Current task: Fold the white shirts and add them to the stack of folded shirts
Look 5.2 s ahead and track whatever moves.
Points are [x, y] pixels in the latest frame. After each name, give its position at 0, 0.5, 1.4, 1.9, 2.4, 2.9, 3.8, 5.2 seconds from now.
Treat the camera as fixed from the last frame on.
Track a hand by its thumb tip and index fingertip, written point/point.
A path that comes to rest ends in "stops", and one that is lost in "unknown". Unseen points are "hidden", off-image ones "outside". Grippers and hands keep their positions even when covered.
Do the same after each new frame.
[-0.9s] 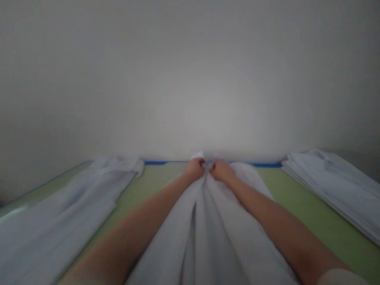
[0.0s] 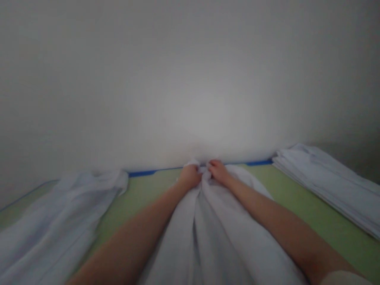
white button-up shirt: [212, 236] [211, 233] [212, 241] [212, 231] [210, 228] stops
left hand: [203, 173]/[199, 173] [200, 174]/[201, 174] [200, 171]/[201, 170] [202, 172]/[204, 171] [201, 173]/[204, 173] [200, 172]/[204, 172] [205, 170]/[207, 170] [202, 169]/[201, 168]
right hand: [210, 167]/[209, 171] [206, 170]/[208, 175] [205, 171]/[206, 173] [206, 170]/[209, 176] [206, 172]/[207, 177] [206, 173]/[204, 177] [205, 172]/[205, 173] [204, 173]/[203, 173]

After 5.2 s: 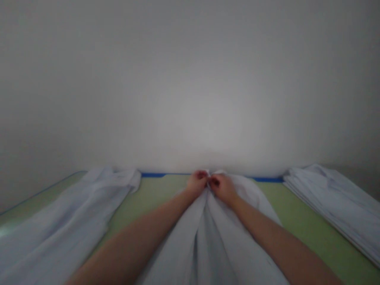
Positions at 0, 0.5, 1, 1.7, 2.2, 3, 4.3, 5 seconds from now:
white button-up shirt: [212, 241] [211, 242] [211, 242] [212, 243] [212, 242] [212, 243] [211, 245] [211, 249]
right hand: [211, 183]/[210, 183] [210, 184]/[211, 182] [211, 184]/[210, 180] [213, 181]/[212, 181] [215, 181]/[213, 173] [216, 180]/[214, 175] [205, 197]/[210, 190] [210, 192]/[213, 195]

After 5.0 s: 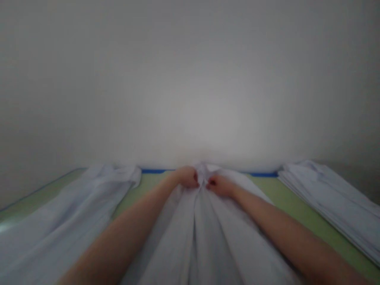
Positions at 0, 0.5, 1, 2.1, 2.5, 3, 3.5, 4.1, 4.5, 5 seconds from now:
left hand: [196, 186]/[196, 184] [198, 190]/[198, 190] [201, 190]/[200, 191] [204, 186]/[203, 190] [204, 188]/[203, 191] [205, 189]/[204, 191] [205, 186]/[203, 189] stops
right hand: [208, 187]/[210, 189] [207, 190]/[208, 192] [206, 187]/[210, 191] [207, 188]/[208, 193] [207, 189]/[203, 187] [206, 189]/[202, 187] [205, 189]/[203, 186] stops

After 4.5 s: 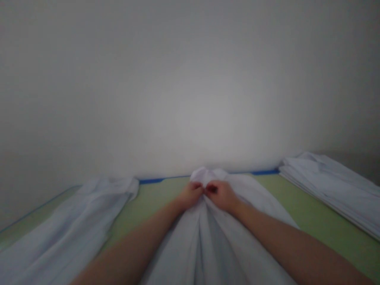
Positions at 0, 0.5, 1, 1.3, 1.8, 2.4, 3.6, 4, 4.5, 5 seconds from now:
white button-up shirt: [214, 239] [214, 239] [214, 241] [214, 247] [218, 277] [216, 284] outside [222, 268] [221, 273] [221, 273]
left hand: [203, 190]/[202, 195] [205, 190]/[202, 195] [204, 186]/[202, 191] [202, 184]/[201, 190] [199, 221]/[196, 219] [197, 227]/[194, 231] [208, 218]/[203, 223] [213, 221]/[210, 228] [213, 222]/[212, 230] [214, 221]/[213, 229]
right hand: [204, 193]/[206, 193] [206, 191]/[207, 191] [206, 190]/[210, 194] [217, 209]/[224, 208] [231, 221]/[240, 224] [211, 222]/[216, 227] [220, 218]/[223, 224] [221, 219]/[223, 223] [220, 221]/[218, 222] [219, 222]/[217, 224]

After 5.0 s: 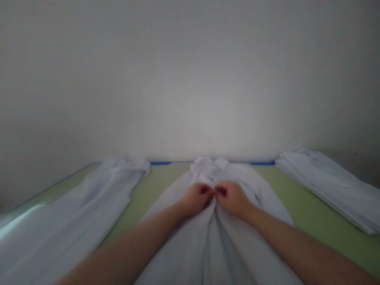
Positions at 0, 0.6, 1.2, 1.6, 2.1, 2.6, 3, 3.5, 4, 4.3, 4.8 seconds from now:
white button-up shirt: [216, 228] [215, 228] [215, 228] [215, 227] [215, 228] [215, 229] [214, 229] [214, 236] [216, 243] [214, 244] [217, 236]
left hand: [213, 193]/[212, 200] [212, 193]/[210, 198] [212, 192]/[210, 197] [213, 193]/[211, 197] [211, 192]/[208, 194] [212, 195]/[211, 194] [208, 188]/[209, 188] [205, 177]/[209, 174] [204, 190]/[207, 188] [202, 217]/[200, 219] [213, 203]/[211, 208]
right hand: [217, 194]/[215, 195] [216, 196]/[214, 199] [214, 196]/[212, 196] [216, 196]/[219, 200] [215, 194]/[216, 198] [219, 196]/[219, 198] [214, 203]/[216, 201] [232, 215]/[239, 211] [226, 204]/[231, 207] [230, 210]/[234, 213] [221, 197]/[223, 201]

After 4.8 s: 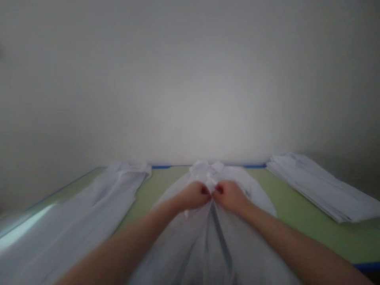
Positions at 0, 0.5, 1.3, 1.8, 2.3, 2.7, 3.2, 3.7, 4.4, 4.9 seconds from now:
left hand: [208, 199]/[207, 204] [209, 201]/[208, 207] [210, 202]/[209, 206] [210, 201]/[210, 205] [210, 200]/[209, 206] [210, 203]/[208, 208] [211, 204]/[211, 210] [210, 202]/[208, 209] [210, 200]/[210, 205] [206, 186]/[204, 191]
right hand: [215, 194]/[217, 197] [214, 203]/[217, 209] [214, 204]/[215, 210] [214, 204]/[214, 209] [216, 202]/[208, 204] [216, 203]/[209, 204] [214, 208]/[212, 209] [212, 205]/[212, 206] [214, 202]/[216, 203] [218, 214]/[221, 212]

